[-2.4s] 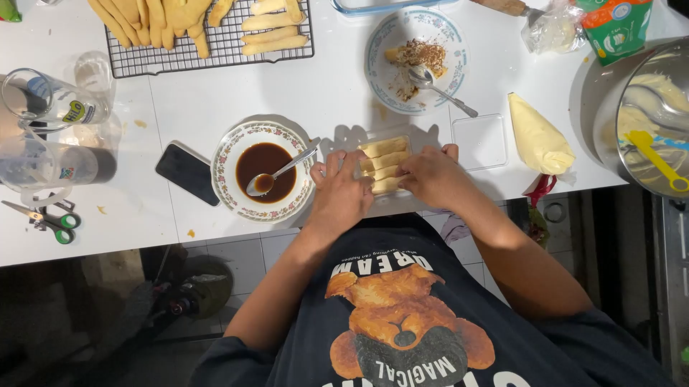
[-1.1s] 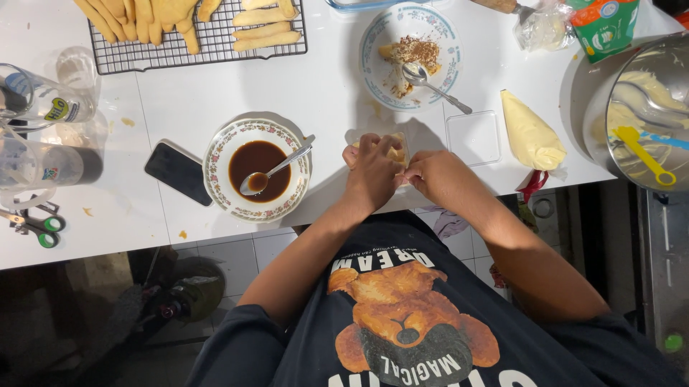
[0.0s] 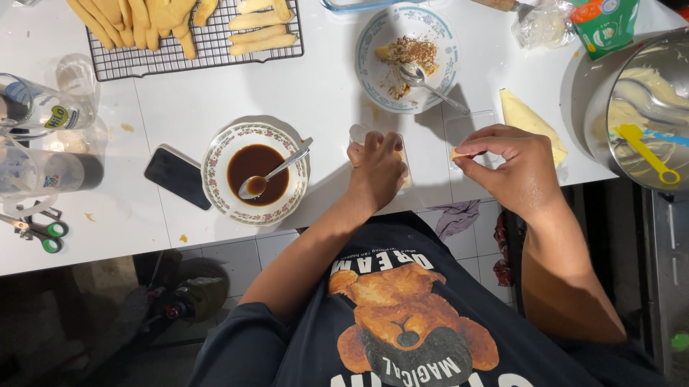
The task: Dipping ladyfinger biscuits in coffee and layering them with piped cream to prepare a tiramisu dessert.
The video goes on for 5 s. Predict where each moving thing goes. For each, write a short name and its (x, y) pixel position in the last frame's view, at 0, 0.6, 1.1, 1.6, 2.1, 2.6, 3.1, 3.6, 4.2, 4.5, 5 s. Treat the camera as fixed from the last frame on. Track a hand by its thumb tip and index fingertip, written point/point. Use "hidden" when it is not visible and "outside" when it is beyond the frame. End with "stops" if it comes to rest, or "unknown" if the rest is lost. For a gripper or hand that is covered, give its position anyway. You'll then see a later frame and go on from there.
small clear square container of ladyfingers: (398, 161) (382, 167) stops
small broken ladyfinger piece: (454, 155) (458, 154) (456, 156) (459, 155) (447, 141) (320, 74) (220, 21) stops
metal spoon with crumbs: (433, 89) (433, 89) (433, 89) (433, 89) (433, 89) (433, 89) (433, 89) (433, 89) (442, 69) (430, 69) (428, 62)
left hand: (394, 176)/(400, 174) (374, 187)/(372, 172) (381, 201)/(371, 190) (381, 179)/(372, 161) (356, 166)/(362, 163) (112, 276)/(107, 272) (117, 243)/(103, 233) (229, 219)/(210, 205) (264, 232)/(237, 222) (253, 241)/(229, 232) (206, 240)/(189, 235)
right hand: (461, 156)/(457, 152) (464, 158)/(464, 151) (462, 160)/(461, 152) (464, 163)/(461, 153) (450, 148)/(452, 141) outside (244, 110)/(248, 116) (471, 117)/(475, 98) (465, 86)/(460, 77) (448, 89)/(439, 68) (457, 75)/(441, 64)

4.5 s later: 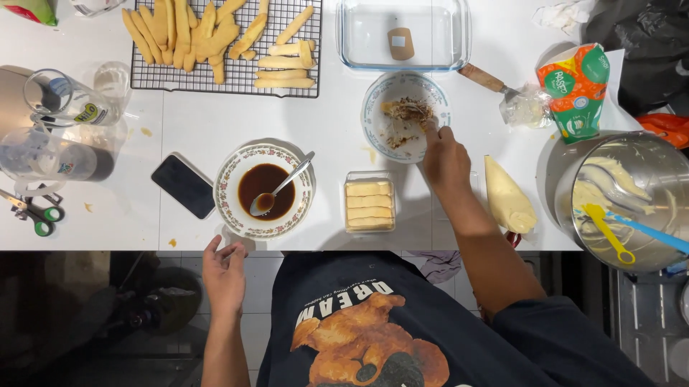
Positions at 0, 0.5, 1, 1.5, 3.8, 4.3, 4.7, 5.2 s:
small clear square container of ladyfingers: (369, 203) (369, 203) (369, 203) (369, 203) (369, 203) (369, 203) (369, 203) (354, 198)
metal spoon with crumbs: (424, 124) (424, 117) (403, 128) (419, 139) (454, 121) (424, 138) (418, 134) (418, 134)
left hand: (239, 249)/(218, 238) (195, 241)/(179, 235) (165, 236)/(150, 230) (167, 238)/(151, 233) (218, 257)/(196, 259) (196, 266)/(181, 258) (197, 251)/(196, 237) (212, 212)/(211, 192)
right hand: (437, 143)/(432, 124) (447, 133)/(435, 121) (419, 154)/(411, 126) (430, 152)/(422, 142) (480, 129)/(465, 127) (405, 144)/(422, 129) (295, 163)/(315, 137) (319, 224)/(376, 188)

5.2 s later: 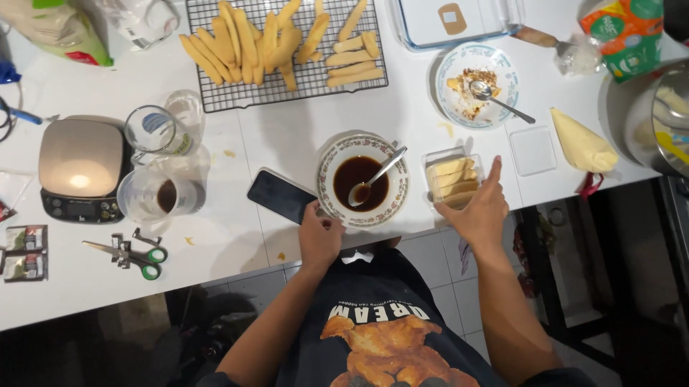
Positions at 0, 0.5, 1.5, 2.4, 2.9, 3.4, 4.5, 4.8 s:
small clear square container of ladyfingers: (453, 178) (421, 194) (435, 190) (434, 189) (430, 194) stops
floral-rimmed bowl of coffee: (362, 181) (349, 168) (347, 153) stops
coffee-stained metal spoon: (378, 175) (378, 175) (380, 127) (382, 131) (382, 131) (399, 135) (455, 180) (454, 181)
left hand: (335, 221)/(320, 203) (301, 175)/(295, 161) (433, 235)/(380, 195) (444, 218)/(408, 170) (439, 225)/(406, 178) (438, 228)/(400, 179) (375, 244)/(348, 218) (376, 246)/(345, 220)
right hand: (439, 208)/(499, 160) (405, 185)/(429, 147) (402, 111)/(397, 111) (402, 110)/(398, 108) (404, 111)/(400, 109) (425, 115)/(419, 113) (484, 169)/(478, 165) (483, 168)/(476, 164)

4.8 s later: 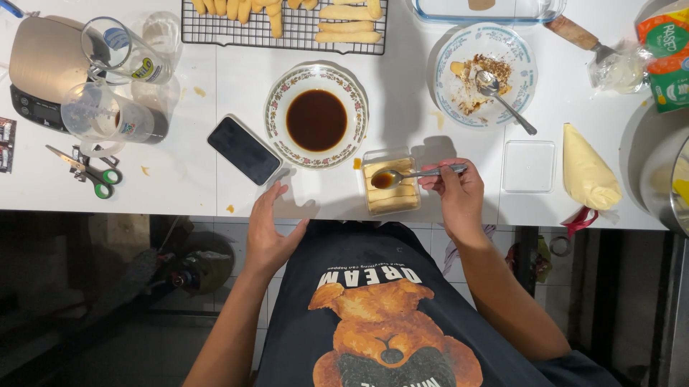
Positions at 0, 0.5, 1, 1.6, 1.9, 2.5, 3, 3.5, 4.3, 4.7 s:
coffee-stained metal spoon: (417, 174) (425, 174) (445, 179) (414, 177) (349, 130) (330, 135) (409, 165) (414, 191) (405, 188) (347, 116)
left hand: (308, 220)/(279, 185) (309, 219)/(279, 181) (309, 218)/(280, 177) (279, 218)/(250, 179) (242, 231)/(211, 196) (209, 228)/(173, 193) (220, 216)/(191, 175) (228, 215)/(203, 170) (215, 220)/(188, 178) (198, 229)/(164, 191)
right hand: (445, 168)/(440, 162) (453, 170)/(447, 164) (473, 179)/(465, 177) (441, 179)/(434, 175) (378, 130)/(373, 124) (359, 129)/(356, 124) (441, 171)/(442, 164) (443, 204)/(443, 194) (428, 199)/(424, 192) (375, 114)/(373, 111)

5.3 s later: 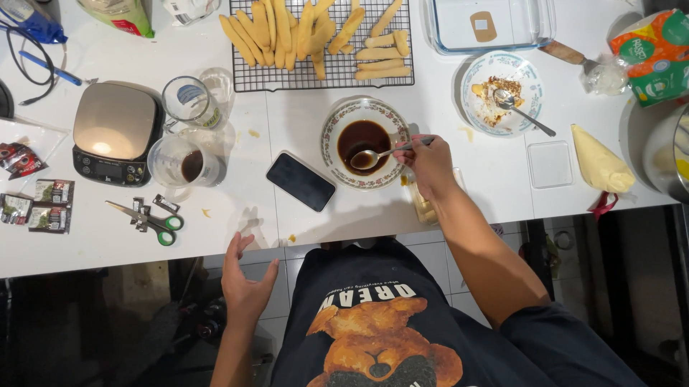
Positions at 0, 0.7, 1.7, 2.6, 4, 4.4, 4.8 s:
coffee-stained metal spoon: (391, 151) (491, 199) (506, 204) (445, 154) (501, 185) (487, 194) (495, 189)
left hand: (274, 261)/(237, 232) (301, 243)/(269, 209) (310, 247)/(281, 209) (301, 249)/(270, 215) (313, 243)/(280, 208) (318, 243)/(287, 206) (312, 247)/(281, 211)
right hand: (418, 140)/(416, 139) (525, 199)/(522, 195) (539, 208)/(534, 201) (476, 153)/(473, 148) (536, 184)/(530, 179) (519, 193)/(513, 187) (528, 190)/(522, 184)

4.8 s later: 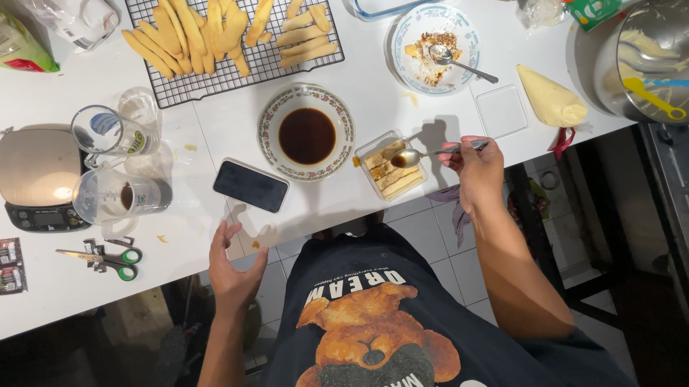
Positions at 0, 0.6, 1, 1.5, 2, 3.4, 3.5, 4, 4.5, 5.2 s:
coffee-stained metal spoon: (437, 152) (443, 149) (436, 141) (388, 121) (328, 118) (429, 154) (437, 150) (429, 159) (342, 100) (352, 105)
left hand: (266, 251)/(224, 222) (269, 247)/(227, 219) (266, 249)/(223, 222) (260, 251)/(215, 227) (245, 281)/(196, 266) (292, 237)/(256, 211) (292, 240)/(256, 214) (290, 246)/(250, 220) (278, 267)/(234, 248) (281, 266)/(236, 252)
right hand: (468, 145)/(463, 140) (474, 143)/(469, 137) (462, 134)/(455, 132) (414, 112)/(408, 108) (349, 101)/(344, 102) (452, 137)/(444, 138) (455, 134)/(448, 137) (435, 152)/(429, 154) (360, 81)/(354, 83) (369, 80)/(365, 82)

